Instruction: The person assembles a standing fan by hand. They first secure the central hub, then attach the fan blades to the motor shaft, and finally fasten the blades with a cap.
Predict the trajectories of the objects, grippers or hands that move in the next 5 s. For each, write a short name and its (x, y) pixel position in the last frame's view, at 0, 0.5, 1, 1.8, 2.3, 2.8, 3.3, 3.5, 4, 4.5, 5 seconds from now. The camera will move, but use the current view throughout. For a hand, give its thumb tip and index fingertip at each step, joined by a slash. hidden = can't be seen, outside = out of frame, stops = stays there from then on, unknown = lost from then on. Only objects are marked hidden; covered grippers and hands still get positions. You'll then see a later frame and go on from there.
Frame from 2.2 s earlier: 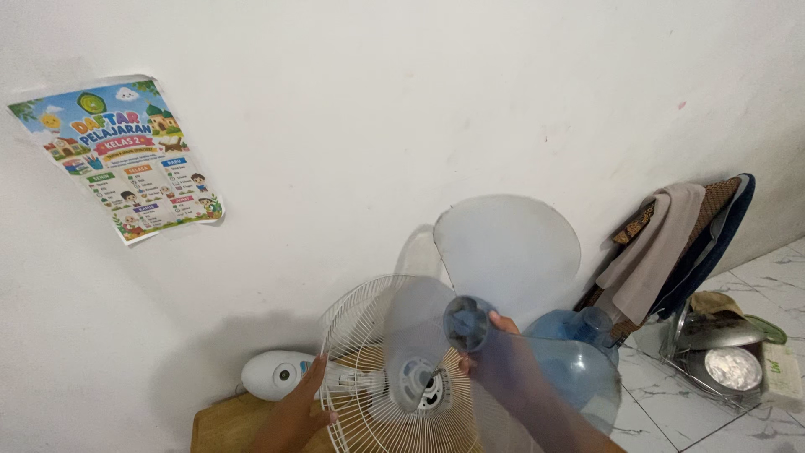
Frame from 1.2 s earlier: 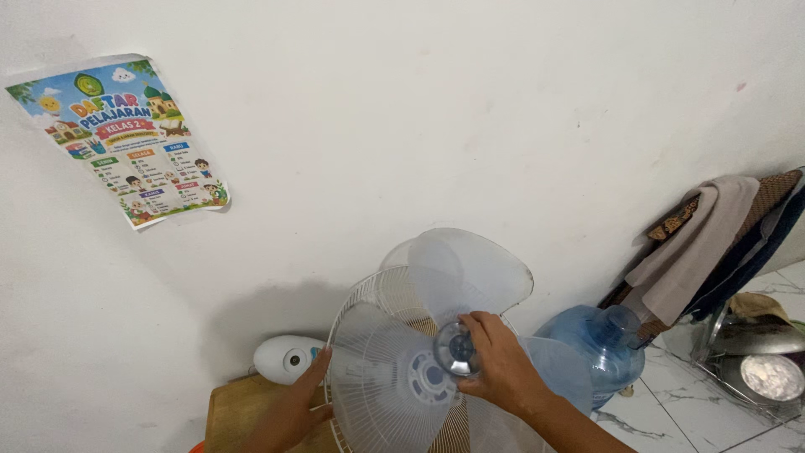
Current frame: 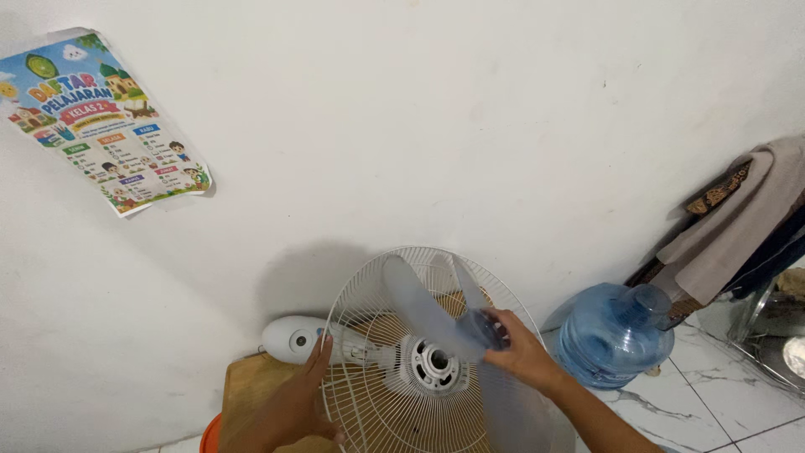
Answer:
translucent blue fan blade: (483, 331) (526, 308) (548, 334) (548, 330) (560, 323) (573, 336) (534, 340) (533, 346) (529, 350) (536, 345) (493, 351)
white fan body with wire guard: (431, 362) (422, 365) (424, 367) (418, 369) (400, 365) (419, 370) (444, 379) (440, 378) (440, 374) (416, 366) (412, 367)
left hand: (339, 446)/(327, 338) (335, 448)/(321, 336) (333, 441)/(322, 341) outside/(329, 348) outside/(335, 340) (401, 381)/(414, 351) (446, 364)/(453, 362) (449, 364)/(453, 364) (435, 346)/(439, 343) (367, 345)/(382, 342) (363, 355)/(370, 326)
right hand: (481, 355)/(482, 311) (549, 307)/(527, 306) (580, 335)/(546, 338) (561, 334)/(579, 314) (572, 325)/(592, 306) (588, 337)/(615, 319) (544, 345)/(563, 322) (544, 352)/(556, 329) (538, 358)/(552, 332) (538, 353)/(556, 327) (501, 378)/(500, 322)

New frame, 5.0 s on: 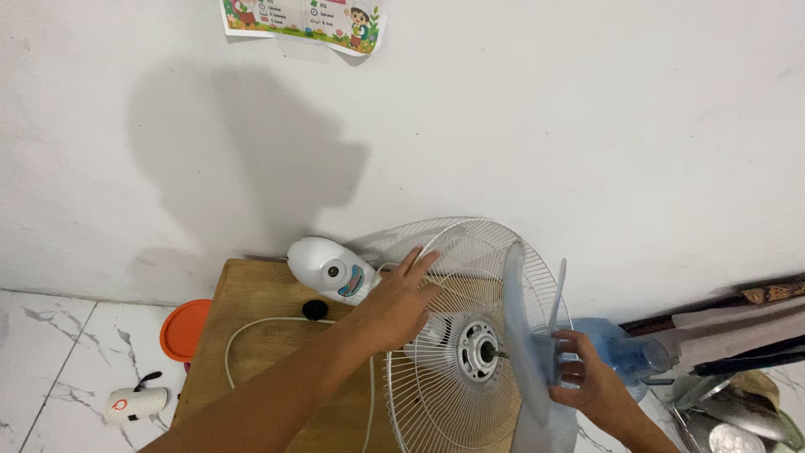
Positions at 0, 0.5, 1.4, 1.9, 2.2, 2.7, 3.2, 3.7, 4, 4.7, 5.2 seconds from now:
translucent blue fan blade: (541, 359) (531, 358) (520, 358) (517, 354) (513, 358) (512, 357) (506, 363) (510, 362) (504, 359) (487, 353) (494, 358)
left hand: (422, 317)/(436, 289) (423, 298)/(431, 262) (408, 293)/(416, 249) (410, 279)/(391, 228) (381, 309)/(373, 255) (377, 312)/(385, 251) (377, 310)/(385, 251) (377, 310)/(386, 251) (376, 311)/(385, 252) (377, 309)/(390, 252) (371, 309)/(388, 252)
right hand: (544, 389)/(555, 333) (530, 389)/(542, 335) (512, 394)/(525, 325) (507, 387)/(530, 323) (509, 395)/(519, 327) (505, 391)/(520, 326) (507, 402)/(513, 331) (510, 401)/(515, 334) (496, 398)/(517, 346) (496, 394)/(508, 339) (498, 399)/(514, 336)

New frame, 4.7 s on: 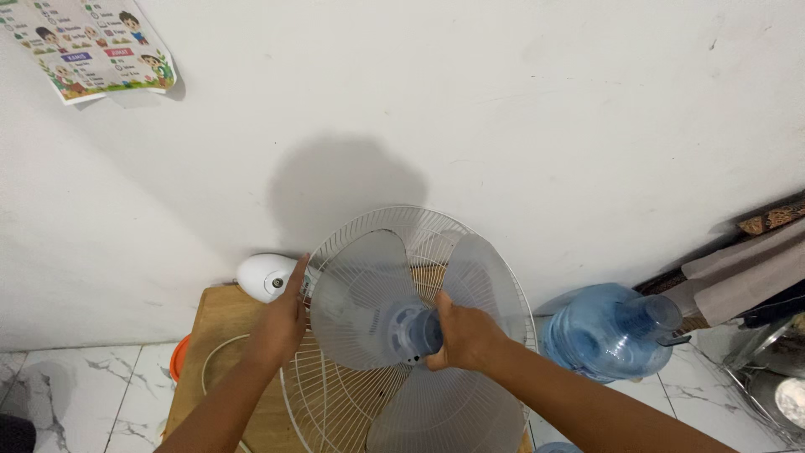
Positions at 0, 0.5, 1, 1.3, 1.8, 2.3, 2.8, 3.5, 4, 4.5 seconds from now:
left hand: (298, 308)/(301, 253) (295, 309)/(301, 255) (301, 303)/(304, 255) (303, 299)/(304, 254) (307, 291)/(305, 256) (339, 301)/(312, 247) (335, 303)/(308, 251) stops
right hand: (431, 370)/(444, 315) (427, 374)/(442, 311) (429, 382)/(432, 326) (422, 379)/(436, 316) (419, 374)/(441, 320) (424, 371)/(445, 311) (456, 373)/(443, 330) stops

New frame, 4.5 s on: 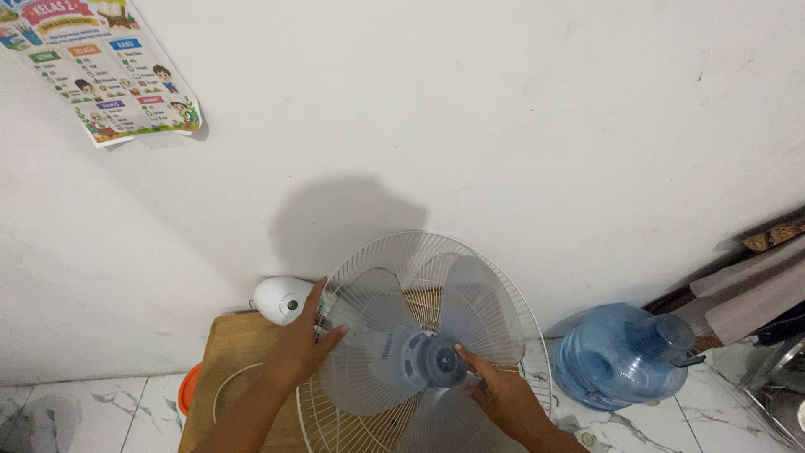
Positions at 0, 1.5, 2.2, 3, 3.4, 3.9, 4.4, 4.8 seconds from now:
black round blade cap: hidden (291, 347) (293, 358) (300, 352) (253, 306) (386, 276) (453, 279) (484, 293)
left hand: (348, 326)/(321, 277) (279, 350)/(278, 343) (293, 388)/(300, 374) (295, 375)/(297, 364) (243, 326)/(247, 317) (367, 309)/(380, 296) (421, 334)/(421, 290) (368, 365)/(353, 280)
right hand: (466, 395)/(459, 346) (465, 357)/(459, 327) (463, 366)/(461, 336) (462, 363)/(462, 339) (466, 348)/(463, 323) (453, 305)/(447, 298) (474, 273)/(453, 271) (504, 284)/(486, 293)

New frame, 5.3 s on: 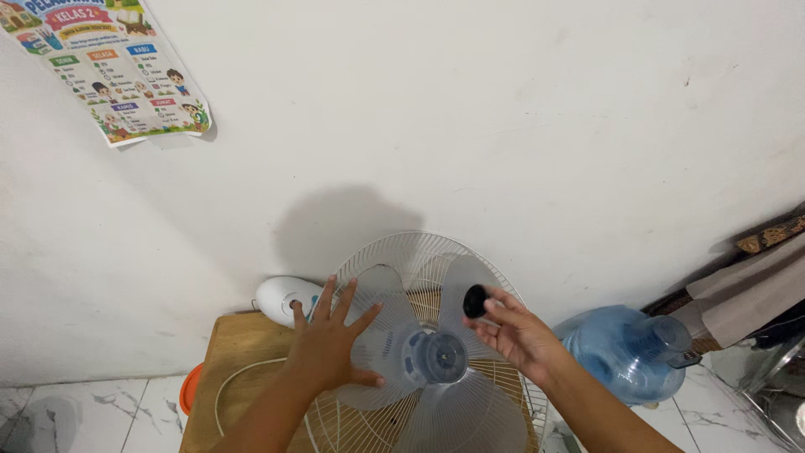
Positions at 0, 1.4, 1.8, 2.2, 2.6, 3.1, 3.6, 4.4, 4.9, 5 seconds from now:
black round blade cap: (475, 301) (447, 354) (449, 355) (446, 355) stops
right hand: (486, 300)/(476, 290) (442, 358)/(458, 341) (451, 374)/(443, 343) (443, 358)/(442, 335) (443, 353)/(458, 344) (450, 376)/(434, 354) (442, 350)/(458, 346) (447, 341)/(464, 327) (444, 368)/(438, 343) (452, 370)/(437, 348)

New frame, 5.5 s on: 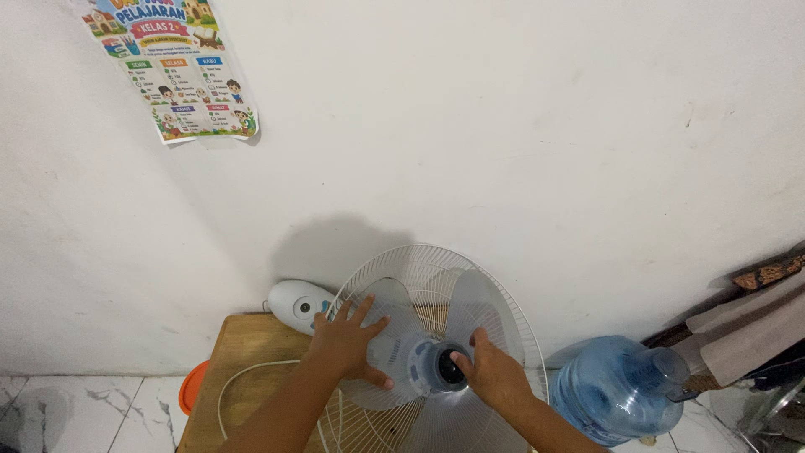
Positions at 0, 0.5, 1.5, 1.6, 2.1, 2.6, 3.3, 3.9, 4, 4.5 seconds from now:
right hand: (454, 357)/(473, 346) (459, 382)/(447, 353) (448, 380)/(458, 357) (448, 383)/(456, 361) (446, 367)/(468, 354) (445, 367)/(459, 353) (446, 364)/(471, 364) (446, 378)/(455, 357) stops

